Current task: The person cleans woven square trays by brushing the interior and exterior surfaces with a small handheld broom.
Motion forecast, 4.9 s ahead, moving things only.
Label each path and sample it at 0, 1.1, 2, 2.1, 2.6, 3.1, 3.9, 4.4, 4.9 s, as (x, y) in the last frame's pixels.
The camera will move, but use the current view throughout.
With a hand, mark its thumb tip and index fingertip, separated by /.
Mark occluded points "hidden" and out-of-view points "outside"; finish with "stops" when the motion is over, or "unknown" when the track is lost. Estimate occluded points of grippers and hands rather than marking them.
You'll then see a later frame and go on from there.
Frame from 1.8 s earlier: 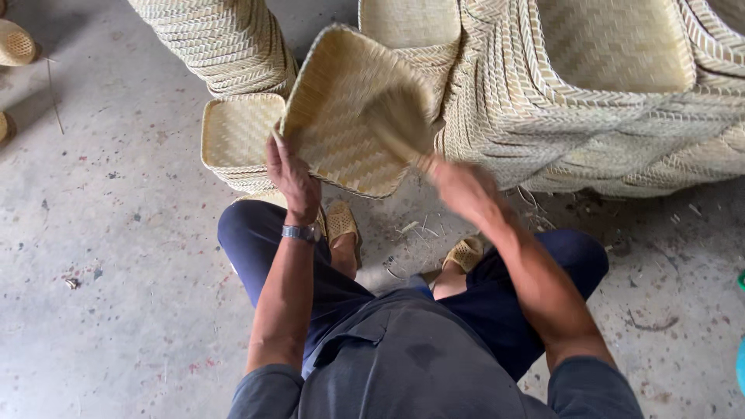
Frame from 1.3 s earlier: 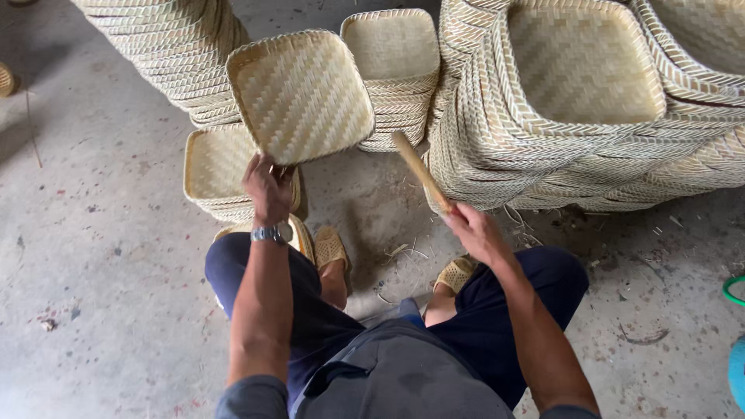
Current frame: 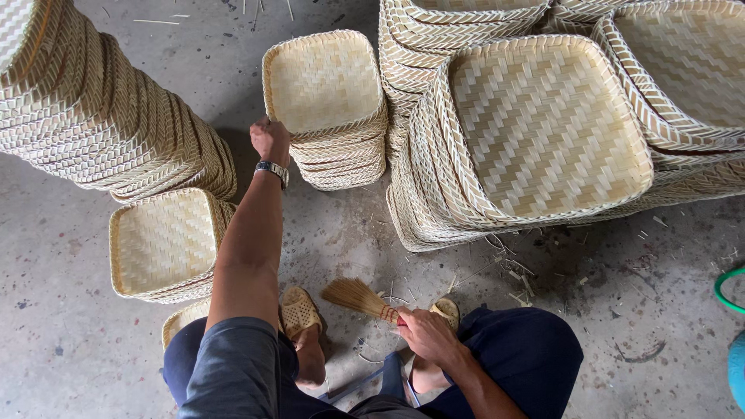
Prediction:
small straw hand broom: (367, 303) (375, 307) (385, 313) (381, 308) (368, 263) (393, 235) (342, 282) (414, 164) (360, 239)
square woven tray: (189, 321) (205, 351) (47, 414) (40, 387) (165, 261) (272, 235) (261, 264) (333, 298) (340, 307)
left hand: (274, 124)/(278, 124) (235, 369)/(188, 397) (82, 318)/(62, 293) (50, 326)/(34, 296) (107, 306)/(114, 285) (216, 265)/(209, 246) (209, 277)/(216, 247) (246, 262)/(257, 248) (312, 263)/(323, 254)
right hand: (398, 327)/(404, 320) (409, 333)/(411, 323) (421, 336)/(418, 328) (416, 335)/(415, 324) (401, 320)/(406, 286) (428, 309)/(435, 274) (385, 312)/(385, 312) (417, 243)/(437, 221) (375, 303)/(384, 288)

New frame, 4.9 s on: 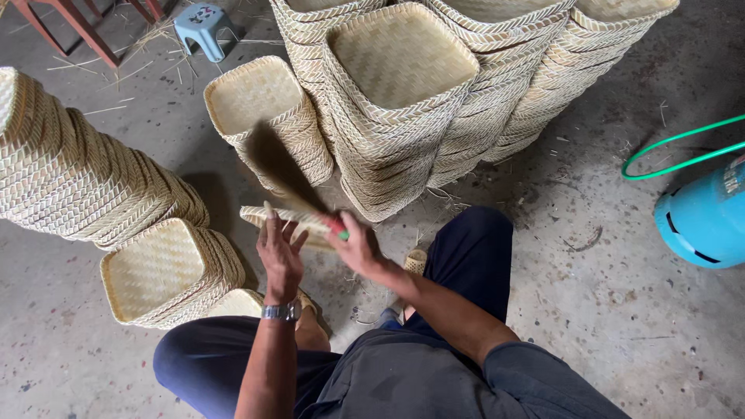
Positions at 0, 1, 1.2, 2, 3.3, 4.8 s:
small straw hand broom: (297, 184) (264, 237) (303, 161) (323, 119) (309, 129) (326, 224)
square woven tray: (291, 227) (245, 202) (232, 209) (256, 220) (252, 225) (158, 199)
left hand: (269, 220)/(278, 217) (237, 231)/(223, 208) (213, 228)/(206, 208) (314, 262)/(306, 235) (202, 260)/(214, 253) (166, 247)/(165, 240)
right hand: (324, 230)/(328, 219) (324, 243)/(314, 228) (351, 191)/(343, 181) (317, 194)/(331, 189) (330, 182)/(340, 169) (357, 246)/(353, 231)

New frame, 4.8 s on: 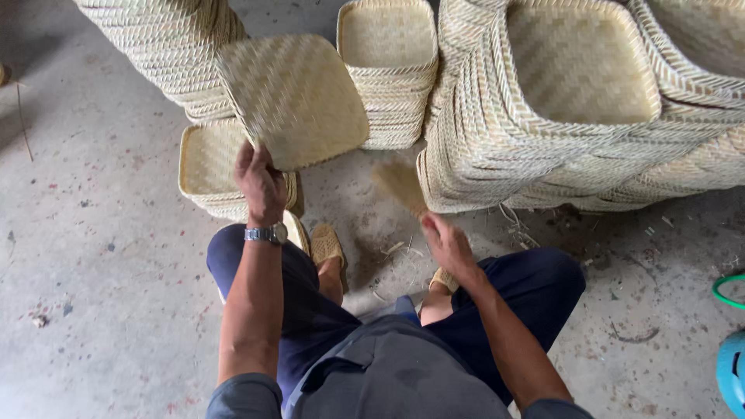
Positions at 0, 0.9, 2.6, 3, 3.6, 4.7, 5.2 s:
small straw hand broom: (405, 192) (387, 219) (385, 241) (389, 246) (401, 228) (344, 172) (429, 80)
square woven tray: (293, 101) outside (394, 14) stops
square woven tray: (291, 233) (291, 233) (291, 233) (244, 224) (109, 201) (352, 103) (353, 139)
left hand: (262, 145)/(264, 138) (353, 61)/(362, 58) unknown
right hand: (425, 227)/(427, 212) (407, 247)/(406, 231) (411, 266)/(411, 260) (413, 269)/(412, 262) (427, 254)/(425, 238) (401, 189)/(396, 187) (438, 150)/(450, 142)

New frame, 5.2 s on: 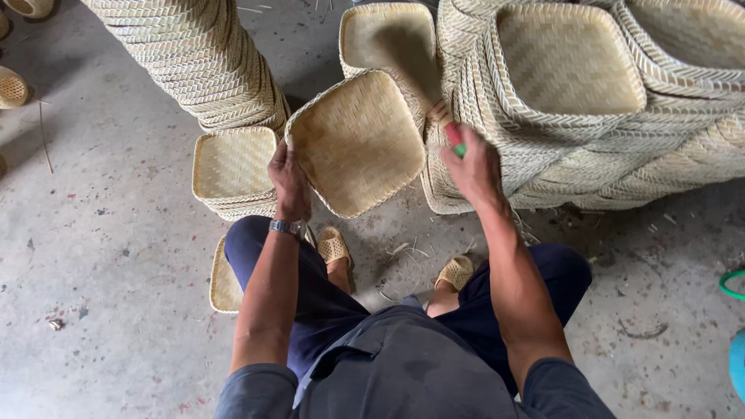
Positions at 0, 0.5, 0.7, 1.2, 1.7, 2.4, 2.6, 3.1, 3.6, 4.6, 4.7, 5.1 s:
small straw hand broom: (421, 84) (428, 89) (384, 127) (397, 121) (396, 108) (411, 186) (407, 206) (394, 205) (392, 205) (394, 222) (390, 225) (389, 232)
square woven tray: (355, 143) (373, 154) (362, 157) (369, 158) (334, 125) (311, 35) (339, 10) (383, 9) (392, 17) (374, 16) stops
square woven tray: (229, 277) (229, 277) (229, 277) (229, 277) (229, 277) (229, 277) (229, 277) (229, 277) (229, 277) (229, 277) (229, 277) (233, 248)
left hand: (293, 143)/(296, 133) (326, 144)/(314, 132) (360, 140)/(362, 138) (326, 150)/(329, 130) (284, 140)/(283, 123) (320, 95)/(308, 63) (358, 70)/(371, 43) (395, 53)/(411, 35) (431, 65)/(427, 49) (246, 260)/(209, 266) (249, 285)/(221, 305) (269, 271)/(276, 285)
right hand: (433, 147)/(444, 140) (416, 162)/(433, 154) (399, 185)/(414, 175) (433, 162)/(428, 149) (427, 163)/(422, 152) (439, 217)/(437, 205) (430, 232)/(431, 220) (418, 233)/(418, 217) (416, 233)/(416, 217) (418, 239)/(418, 225) (417, 241)/(418, 228) (410, 248)/(417, 236)

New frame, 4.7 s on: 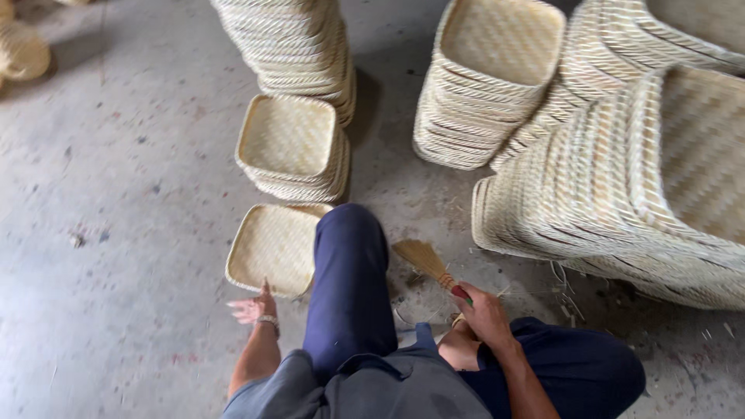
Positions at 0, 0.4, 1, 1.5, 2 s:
square woven tray: (275, 249) (278, 246) (267, 252) (263, 251) (223, 289)
left hand: (264, 272)/(231, 282) (288, 262)/(289, 275) (277, 272)/(284, 269) (276, 280)/(279, 272) (236, 323)/(238, 312)

